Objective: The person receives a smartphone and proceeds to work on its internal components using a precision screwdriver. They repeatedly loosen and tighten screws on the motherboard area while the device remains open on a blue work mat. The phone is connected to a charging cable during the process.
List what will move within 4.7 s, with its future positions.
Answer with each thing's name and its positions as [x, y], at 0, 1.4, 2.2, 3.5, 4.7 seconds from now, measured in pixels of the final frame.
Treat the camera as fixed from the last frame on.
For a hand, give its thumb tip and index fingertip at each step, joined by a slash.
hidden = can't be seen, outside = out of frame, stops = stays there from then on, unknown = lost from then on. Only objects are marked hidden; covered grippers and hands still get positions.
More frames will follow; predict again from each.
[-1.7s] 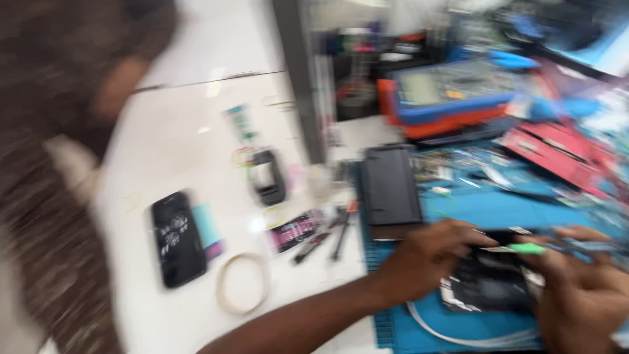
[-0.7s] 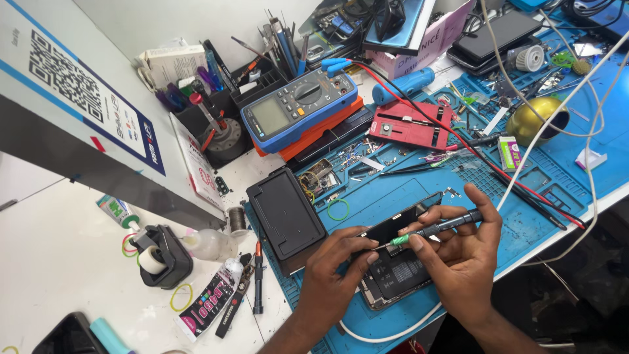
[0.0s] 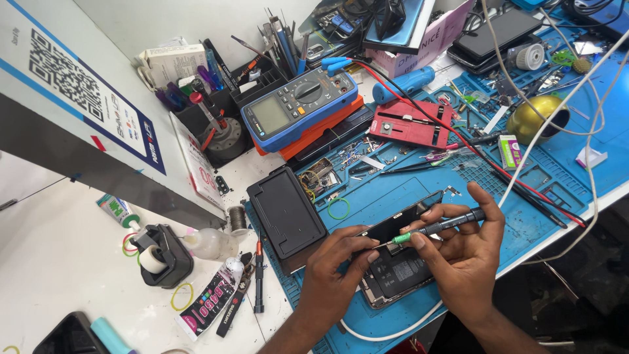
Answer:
precision screwdriver with green tip: [438, 227] [502, 234] [497, 230] [494, 233] [456, 215]
opened smartphone: [398, 260] [411, 250] [409, 247] [410, 247] [406, 251]
left hand: [376, 256]/[374, 244] [368, 249]/[383, 234] [368, 247]/[382, 232] [369, 246]/[371, 241] [372, 244]/[370, 228]
right hand: [418, 238]/[471, 186] [478, 238]/[544, 210] [471, 235]/[533, 203] [471, 238]/[528, 212] [436, 236]/[448, 189]

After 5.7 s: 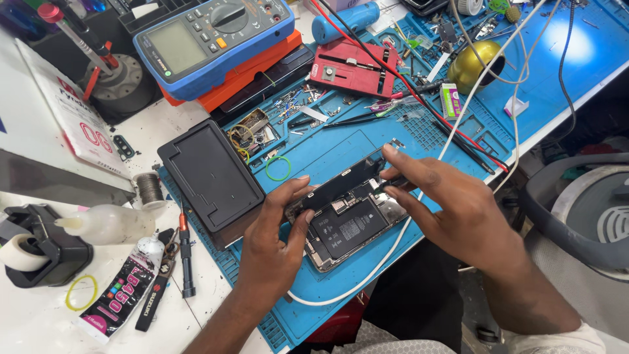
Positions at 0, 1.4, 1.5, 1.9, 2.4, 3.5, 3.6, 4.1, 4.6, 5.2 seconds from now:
precision screwdriver with green tip: [395, 181] [421, 168] [459, 159] [576, 101] [419, 136] [419, 132] [419, 131] [450, 128] [380, 227] [375, 231]
opened smartphone: [346, 218] [349, 214] [350, 218] [354, 221] [355, 219] [356, 216] [356, 216] [354, 213] [343, 209] [335, 210]
right hand: [385, 196]/[387, 143] [410, 188]/[425, 122] [444, 173]/[486, 96] [549, 112]/[533, 89] [413, 149]/[400, 136] [413, 153]/[403, 138] [412, 152]/[402, 137] [427, 136]/[432, 123] [386, 234]/[361, 206] [372, 237]/[353, 201]

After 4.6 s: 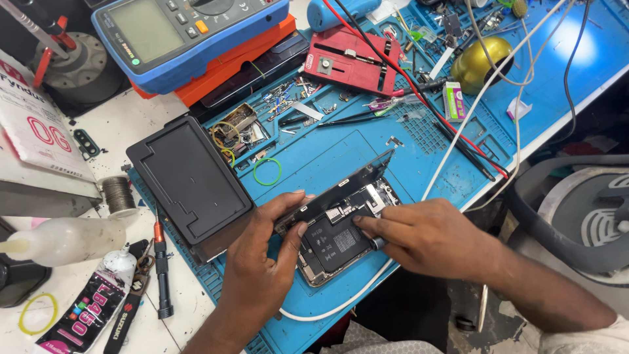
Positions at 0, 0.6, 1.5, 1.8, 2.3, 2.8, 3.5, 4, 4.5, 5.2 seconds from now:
precision screwdriver with green tip: [379, 242] [374, 247] [370, 247] [365, 243] [361, 246] [364, 244] [419, 142] [419, 133] [415, 134] [435, 139]
opened smartphone: [341, 226] [333, 229] [330, 232] [332, 232] [330, 236] [334, 236] [351, 232] [356, 228] [353, 229] [345, 221]
right hand: [385, 249]/[359, 220] [370, 252]/[350, 214] [362, 256]/[347, 219] [360, 251]/[350, 220] [354, 257]/[343, 222] [352, 257]/[342, 219] [413, 154]/[399, 137] [414, 150]/[403, 134] [411, 151]/[402, 134] [422, 151]/[420, 128]

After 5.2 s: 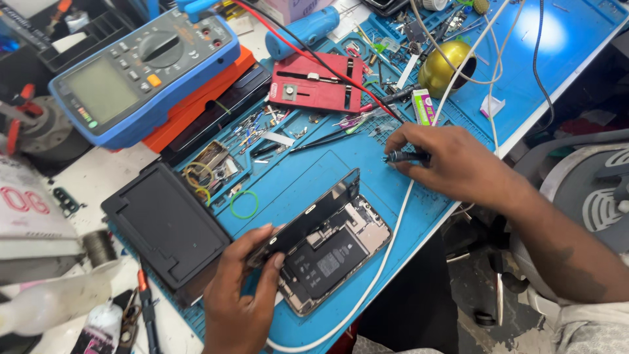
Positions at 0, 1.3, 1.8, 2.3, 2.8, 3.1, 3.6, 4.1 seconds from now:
precision screwdriver with green tip: [407, 157] [404, 186] [514, 148] [471, 163] [416, 187] [403, 202] [395, 206] [384, 215]
opened smartphone: [324, 250] [347, 238] [321, 248] [323, 265] [319, 280] [316, 275] [313, 268] [312, 276]
left hand: [277, 259]/[263, 229] [276, 257]/[263, 236] [269, 262]/[254, 240] [279, 267]/[269, 239] [279, 282]/[269, 252] [276, 275]/[266, 240] [274, 272]/[266, 236] [272, 275]/[265, 244]
right hand: [395, 170]/[391, 148] [383, 193]/[387, 156] [506, 162]/[523, 131] [443, 186]/[482, 131] [384, 206]/[448, 151] [379, 218]/[436, 179] [370, 218]/[419, 186] [366, 224]/[407, 200]

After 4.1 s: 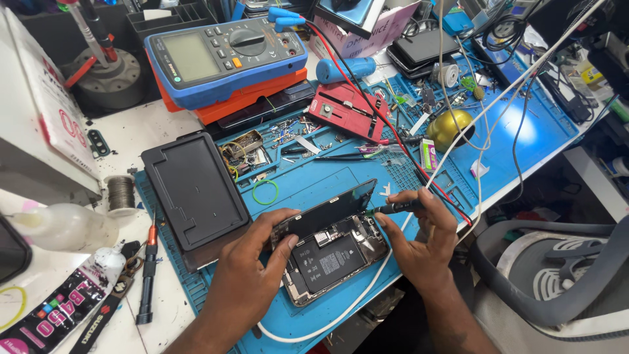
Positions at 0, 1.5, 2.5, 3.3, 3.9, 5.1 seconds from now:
precision screwdriver with green tip: [398, 206] [397, 199] [400, 199] [401, 196] [398, 192] hidden
opened smartphone: [329, 248] [329, 253] [331, 250] [336, 245] [337, 245] [347, 245]
left hand: [294, 240]/[294, 212] [297, 245]/[296, 217] [298, 243]/[298, 215] [301, 241]/[300, 210] [301, 238]/[300, 210] [314, 253]/[309, 229]
right hand: [378, 218]/[423, 191] [369, 209]/[399, 183] [376, 208]/[401, 179] [381, 209]/[401, 165] [377, 202]/[404, 162] [346, 151]/[363, 125]

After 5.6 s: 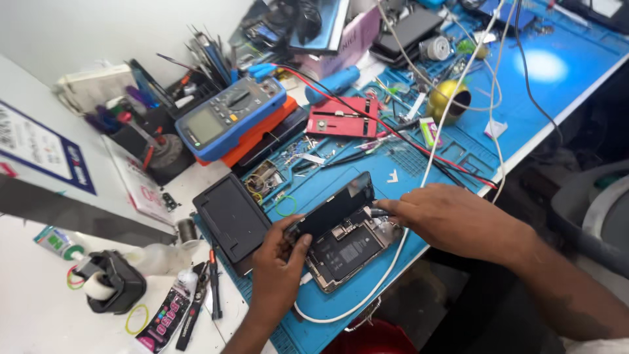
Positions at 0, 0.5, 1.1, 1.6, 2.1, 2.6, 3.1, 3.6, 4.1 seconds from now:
precision screwdriver with green tip: [381, 212] [405, 175] [415, 199] [434, 183] [456, 165] [480, 145] [490, 160] [409, 171] [431, 176]
opened smartphone: [342, 238] [348, 235] [361, 234] [360, 238] [369, 241] [342, 235] [347, 233] [344, 234] [341, 232]
left hand: [310, 239]/[304, 217] [314, 233]/[309, 213] [325, 231]/[319, 208] [327, 238]/[321, 216] [335, 236]/[330, 214] [308, 231]/[303, 209] stops
right hand: [404, 224]/[380, 202] [408, 188]/[403, 172] [382, 221]/[372, 203] unknown

